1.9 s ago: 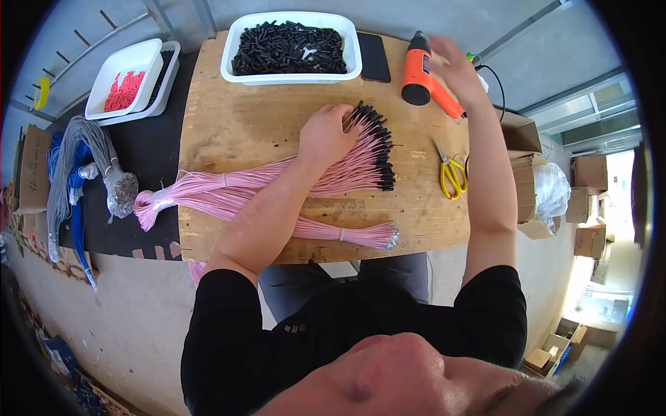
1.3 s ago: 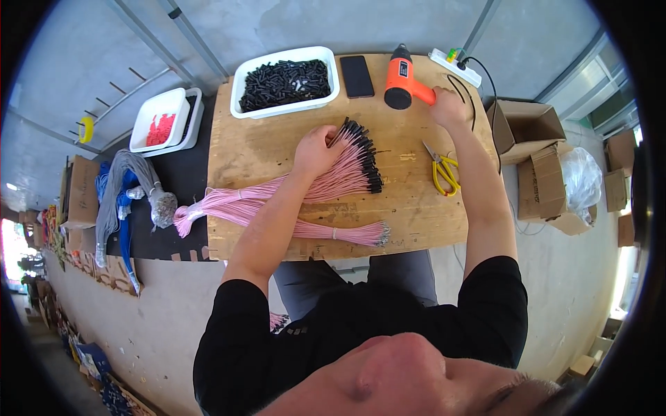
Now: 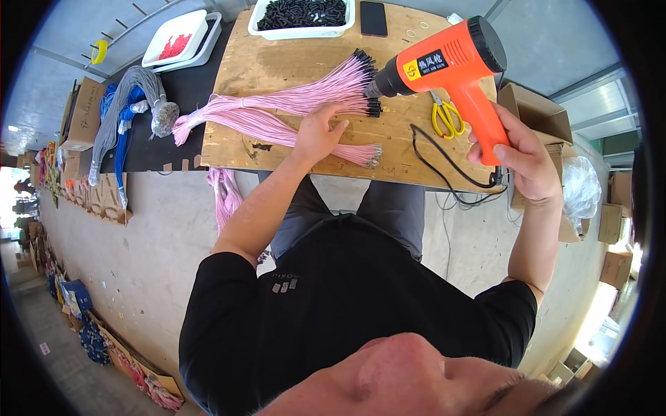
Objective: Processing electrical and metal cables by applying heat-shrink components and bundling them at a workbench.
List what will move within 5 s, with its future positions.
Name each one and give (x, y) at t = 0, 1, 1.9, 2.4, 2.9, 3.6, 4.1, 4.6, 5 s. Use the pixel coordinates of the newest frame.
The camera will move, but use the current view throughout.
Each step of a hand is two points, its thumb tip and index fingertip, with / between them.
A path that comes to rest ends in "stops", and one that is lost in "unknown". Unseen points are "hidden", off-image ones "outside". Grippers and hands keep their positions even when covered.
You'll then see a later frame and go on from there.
orange heat gun: (454, 64) (421, 80) (419, 87) (413, 80) (403, 74) (406, 68) (419, 67) (412, 55) (408, 48)
left hand: (347, 124)/(345, 111) (270, 126)/(264, 111) (352, 138)/(354, 119) (289, 121)/(287, 110) (265, 125)/(256, 111) (259, 121)/(249, 110) stops
right hand: (495, 150)/(474, 107) (479, 145)/(460, 105) (478, 158)/(460, 112) (471, 148)/(456, 104) (464, 140)/(448, 98) (468, 135)/(449, 93) (478, 134)/(460, 93) (477, 115)/(455, 81) (475, 100)/(454, 71)

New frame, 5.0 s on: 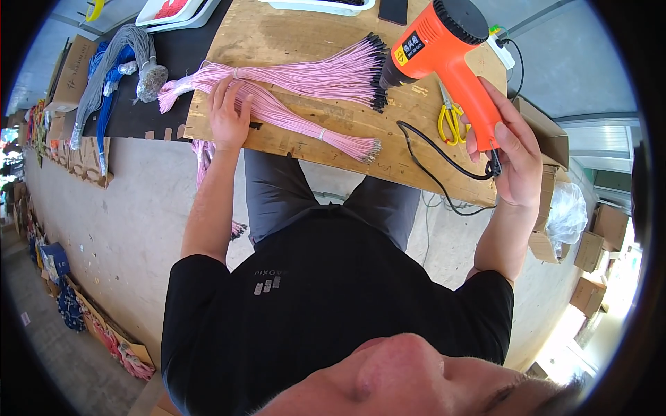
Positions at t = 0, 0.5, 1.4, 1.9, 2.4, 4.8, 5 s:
orange heat gun: (441, 50) (428, 46) (435, 36) (432, 32) (444, 37) (440, 46) (439, 51)
right hand: (499, 125)/(480, 84) (489, 117)/(470, 77) (487, 107)/(472, 69) (484, 101)/(468, 64) (493, 104)/(477, 69) (488, 113)/(474, 76) (490, 121)/(475, 82)

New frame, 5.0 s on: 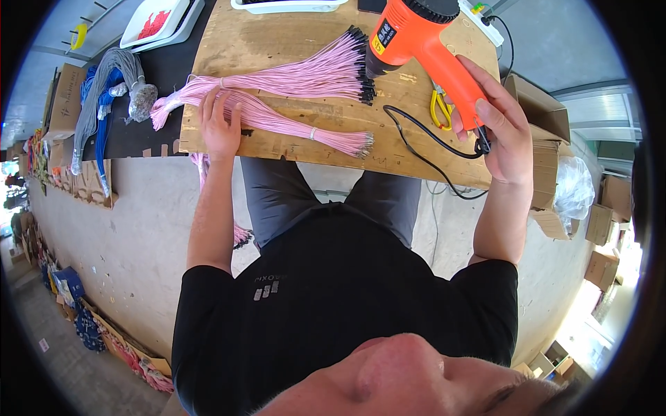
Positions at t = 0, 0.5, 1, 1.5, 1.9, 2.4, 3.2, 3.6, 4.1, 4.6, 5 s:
orange heat gun: (417, 35) (426, 47) (426, 58) (432, 40) (424, 18) (423, 3) outside outside outside outside outside
right hand: (479, 101)/(460, 62) (488, 113)/(468, 74) (488, 126)/(467, 84) (494, 113)/(474, 73) (488, 85)/(469, 51) (491, 68)/(468, 37) (481, 59)/(457, 27) (471, 49)/(448, 19) (471, 45)/(448, 17) (475, 49)/(452, 20) (477, 49)/(454, 19)

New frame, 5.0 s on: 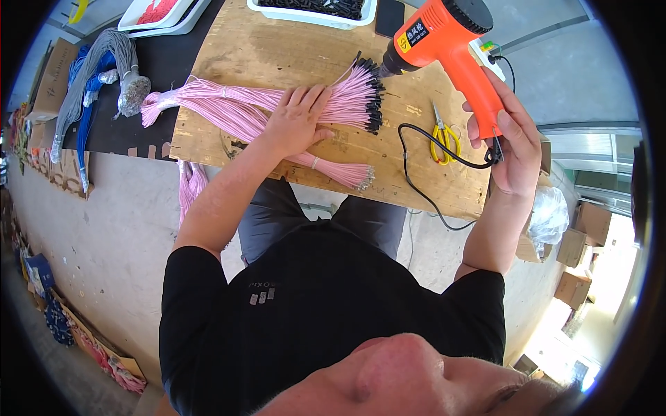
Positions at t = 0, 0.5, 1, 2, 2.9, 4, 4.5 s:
orange heat gun: (445, 34) (426, 20) (397, 7) outside (379, 2) (398, 14) hidden
left hand: (329, 131)/(329, 88) (310, 133)/(306, 91) (266, 125)/(254, 101) (263, 123)/(251, 103) unknown
right hand: (502, 112)/(483, 73) (489, 88)/(467, 55) (463, 59)/(442, 35) (448, 38)/(428, 19) (455, 43)/(432, 23) (474, 58)/(447, 34) unknown

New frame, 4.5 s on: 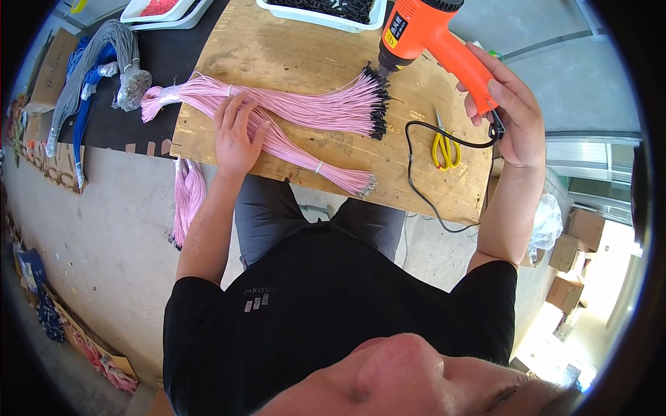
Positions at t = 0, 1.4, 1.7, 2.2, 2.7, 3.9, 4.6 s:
orange heat gun: hidden (451, 56) (449, 62) (456, 89) (473, 107) (451, 49) (459, 65)

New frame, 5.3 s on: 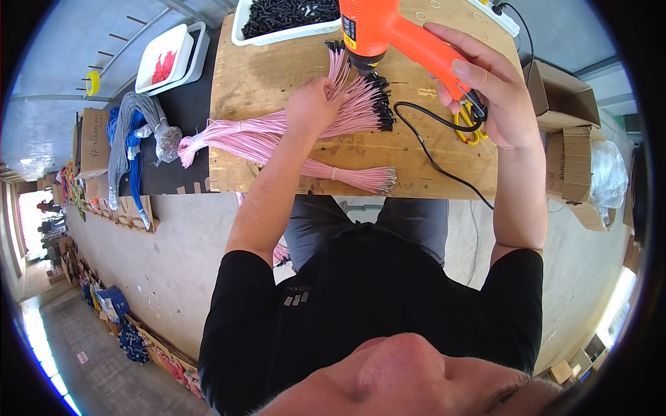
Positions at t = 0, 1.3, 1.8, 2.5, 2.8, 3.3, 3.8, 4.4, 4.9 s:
orange heat gun: (382, 23) (396, 21) (395, 27) (434, 33) (423, 35) (390, 21) (391, 28) (413, 55) (438, 83)
pink wire bundle with black sleeve tips: (324, 123) (323, 119) (323, 116) (327, 119) (326, 120) (323, 118) (322, 118) (313, 113) (314, 114)
left hand: (347, 98)/(328, 90) (335, 76)/(327, 75) (341, 97)/(334, 92) (348, 82)/(337, 82) (344, 79)/(337, 80) (336, 82)/(325, 79) (320, 105)/(312, 96) (360, 114)/(355, 102) (357, 117)/(354, 107)
right hand: (455, 62)/(428, 33) (469, 69)/(443, 36) (473, 77)/(444, 43) (510, 106)/(483, 59) (502, 98)/(475, 56) (467, 66)/(442, 34) (469, 71)/(442, 39) (492, 112)/(465, 69) (515, 153)/(486, 101)

